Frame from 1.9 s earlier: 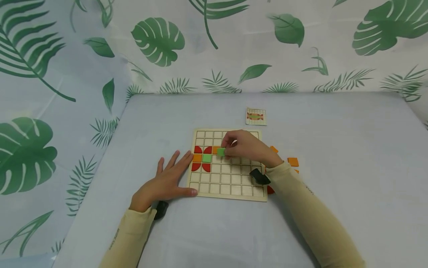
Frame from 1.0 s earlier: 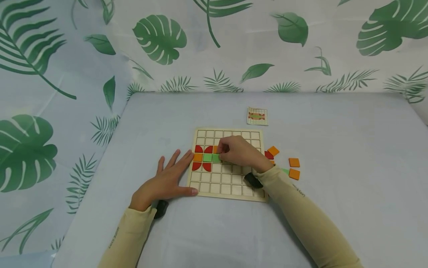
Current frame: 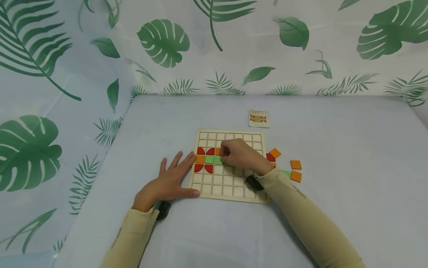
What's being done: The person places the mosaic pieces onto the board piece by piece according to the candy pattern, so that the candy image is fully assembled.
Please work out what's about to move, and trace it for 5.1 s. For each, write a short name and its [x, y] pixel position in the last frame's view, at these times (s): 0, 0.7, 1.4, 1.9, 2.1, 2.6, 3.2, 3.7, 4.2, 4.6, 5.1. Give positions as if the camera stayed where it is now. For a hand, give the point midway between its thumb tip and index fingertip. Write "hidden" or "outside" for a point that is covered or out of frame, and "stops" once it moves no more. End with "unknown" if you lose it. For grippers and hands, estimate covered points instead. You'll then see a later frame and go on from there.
orange square tile: [275, 153] [275, 153] [275, 153] [275, 153] [274, 151] [275, 148] [261, 147] [239, 152] [226, 162] [221, 167] [218, 169]
right hand: [229, 158] [244, 151] [280, 146] [280, 153] [280, 151] [280, 148] [268, 145] [248, 151] [235, 160] [230, 164] [228, 167]

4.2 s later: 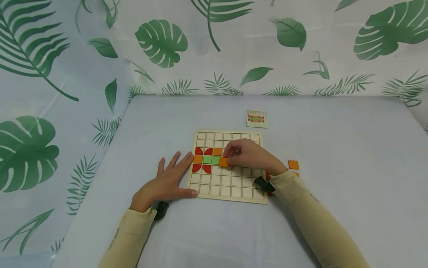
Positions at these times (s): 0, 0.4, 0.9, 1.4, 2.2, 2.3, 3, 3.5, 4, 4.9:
orange square tile: [224, 162] [219, 167] [216, 169] stops
right hand: [233, 160] [228, 165] [226, 167] [226, 168] [229, 166] [232, 163] [261, 149] [272, 154] stops

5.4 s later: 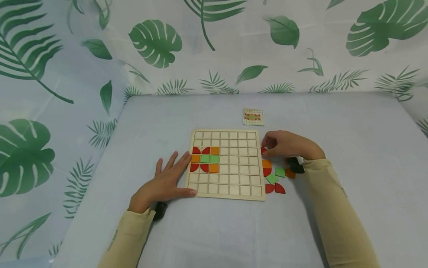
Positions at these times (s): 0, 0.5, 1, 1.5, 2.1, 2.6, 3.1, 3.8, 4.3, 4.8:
orange square tile: [267, 164] [267, 164] [266, 164] [267, 162] [253, 151] [239, 146] [228, 146] [224, 150] stops
right hand: [270, 153] [274, 160] [272, 165] [272, 161] [260, 149] [249, 144] [237, 145] [233, 148] stops

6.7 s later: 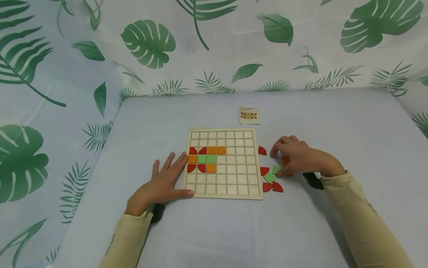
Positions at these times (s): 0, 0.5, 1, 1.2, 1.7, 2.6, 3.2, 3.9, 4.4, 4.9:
green square tile: [276, 170] [275, 163] [273, 159] [274, 157] [266, 150] [242, 150] [227, 153] [222, 157] stops
right hand: [280, 167] [281, 165] [280, 160] [278, 158] [273, 148] [252, 147] [236, 151] [230, 155] stops

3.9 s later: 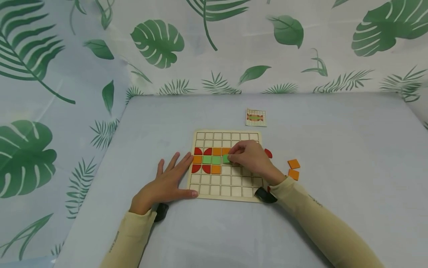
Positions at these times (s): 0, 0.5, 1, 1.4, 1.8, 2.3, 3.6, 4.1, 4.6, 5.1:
green square tile: [275, 181] [275, 181] [275, 181] [275, 181] [275, 181] hidden [277, 171] [282, 160] [269, 155] [264, 156]
right hand: [236, 157] [235, 158] [236, 156] [237, 157] [237, 160] [248, 166] [283, 174] [284, 165] [274, 156] [270, 155]

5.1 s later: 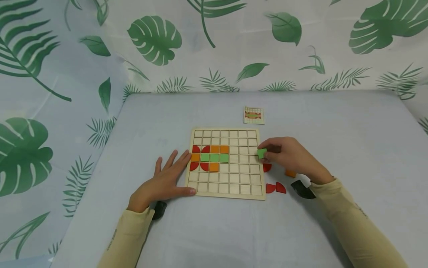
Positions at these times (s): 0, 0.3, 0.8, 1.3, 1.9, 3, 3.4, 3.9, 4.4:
green square tile: [262, 153] [271, 152] [274, 158] stops
orange square tile: [292, 161] [292, 161] [292, 161] [292, 161] [293, 161] [263, 145] [249, 150] [230, 162] [226, 167]
right hand: [268, 153] [277, 152] [281, 157] [295, 161] [298, 162] [270, 144] [258, 150] [240, 161] [235, 165]

